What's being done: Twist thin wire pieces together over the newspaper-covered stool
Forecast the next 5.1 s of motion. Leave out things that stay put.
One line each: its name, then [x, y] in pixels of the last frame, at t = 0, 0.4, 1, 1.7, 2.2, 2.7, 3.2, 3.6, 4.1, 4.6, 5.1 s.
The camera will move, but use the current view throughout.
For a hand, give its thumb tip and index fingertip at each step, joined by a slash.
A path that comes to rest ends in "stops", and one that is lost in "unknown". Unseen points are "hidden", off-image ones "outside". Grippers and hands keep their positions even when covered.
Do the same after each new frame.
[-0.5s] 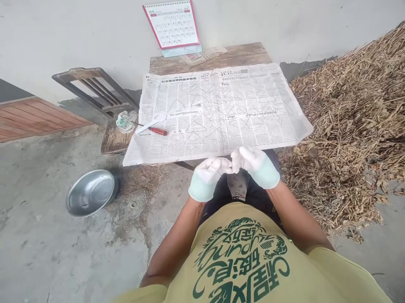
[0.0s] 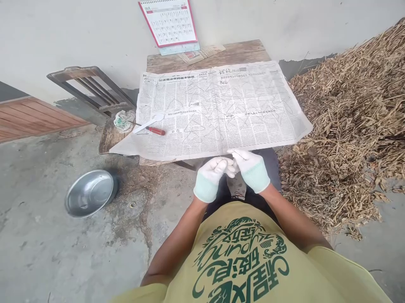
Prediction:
thin metal wire piece: [230, 161] [228, 158] [223, 158] [224, 159] [227, 163] [233, 173] [235, 172] [231, 170] [235, 177] [232, 177] [227, 171]
left hand: [226, 160]/[231, 162] [223, 157]/[224, 154] [222, 163]/[225, 155] [222, 162]/[226, 166] [224, 165]/[227, 171] [227, 171]/[232, 176] [228, 169]/[234, 173] [228, 170]/[231, 176] [228, 170]/[227, 168] [227, 169]/[229, 175] [218, 164]/[222, 169]
right hand: [235, 154]/[226, 153] [234, 155]/[227, 149] [230, 161]/[224, 159] [231, 163]/[225, 161] [230, 158]/[224, 155] [235, 152]/[225, 156] [238, 153]/[228, 160] [232, 161]/[226, 158] [231, 159]/[226, 161] [232, 157]/[226, 165] [244, 150]/[229, 156]

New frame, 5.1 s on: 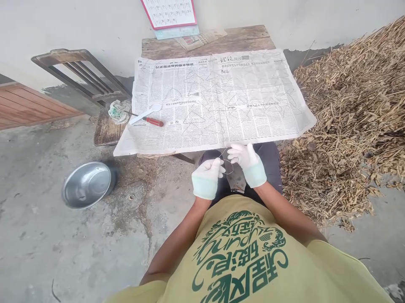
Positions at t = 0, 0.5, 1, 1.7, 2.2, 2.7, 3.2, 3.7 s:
thin metal wire piece: [228, 165] [226, 165] [234, 174] [227, 167] [225, 165] [224, 166] [226, 164] hidden
left hand: [219, 158]/[223, 163] [221, 160]/[225, 162] [231, 169]/[231, 172] [221, 165]/[224, 172] [216, 158]/[222, 163] [223, 161]/[225, 171] [217, 161]/[220, 159] unknown
right hand: [246, 143]/[230, 150] [232, 161]/[232, 171] [233, 159]/[229, 167] [248, 140]/[233, 152] [231, 162]/[232, 172] [228, 161]/[239, 172] [231, 158]/[242, 170] [230, 159]/[232, 169]

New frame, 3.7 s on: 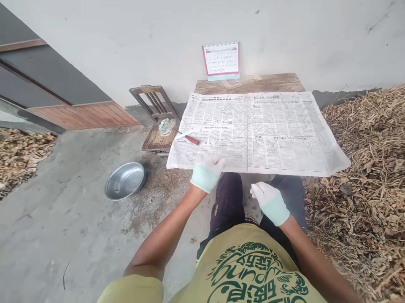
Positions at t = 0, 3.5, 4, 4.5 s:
thin metal wire piece: hidden hidden [231, 102] [255, 163]
right hand: [252, 185]/[252, 196] [241, 207]/[244, 212] [241, 203]/[242, 209] [267, 162]/[258, 164]

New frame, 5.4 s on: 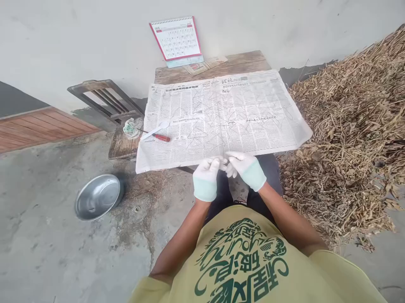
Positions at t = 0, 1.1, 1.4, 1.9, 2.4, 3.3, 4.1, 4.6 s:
thin metal wire piece: [225, 160] [228, 172] [224, 171] [223, 178] [229, 181] [232, 175] [229, 166] [231, 167]
left hand: [219, 158]/[222, 163] [216, 164]/[221, 169] [210, 161]/[216, 167] [208, 162]/[211, 167] [217, 171]/[224, 173] [221, 170]/[226, 170] [225, 170]/[225, 164] [223, 167]/[224, 161]
right hand: [230, 158]/[223, 156] [233, 161]/[226, 158] [231, 162]/[226, 162] [233, 164]/[228, 166] [234, 164]/[228, 166] [233, 164]/[229, 164] [235, 167]/[228, 163] [239, 162]/[235, 166]

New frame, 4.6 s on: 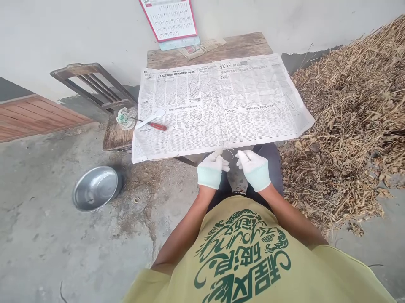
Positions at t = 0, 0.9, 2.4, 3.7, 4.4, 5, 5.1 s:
thin metal wire piece: [230, 156] [231, 163] [230, 157] [233, 171] [235, 176] stops
left hand: [222, 157]/[223, 151] [221, 162]/[226, 158] [227, 163]/[228, 156] [228, 166]/[231, 169] [226, 172]/[229, 180] [231, 174]/[235, 177] [231, 175]/[235, 178]
right hand: [239, 151]/[235, 155] [242, 155]/[232, 156] [235, 164]/[231, 161] [234, 162]/[230, 163] [234, 163]/[231, 166] [242, 157]/[237, 158] [244, 153]/[241, 154]

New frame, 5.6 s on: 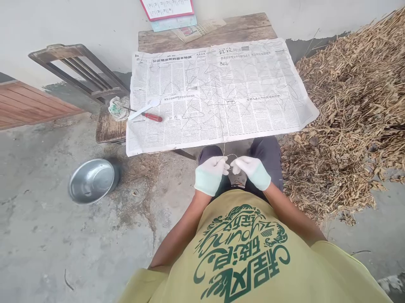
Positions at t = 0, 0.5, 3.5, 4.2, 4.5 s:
right hand: [236, 159]/[232, 166] [235, 161]/[234, 171] [229, 171]/[233, 179] [228, 169]/[231, 178] [237, 146]/[233, 154]

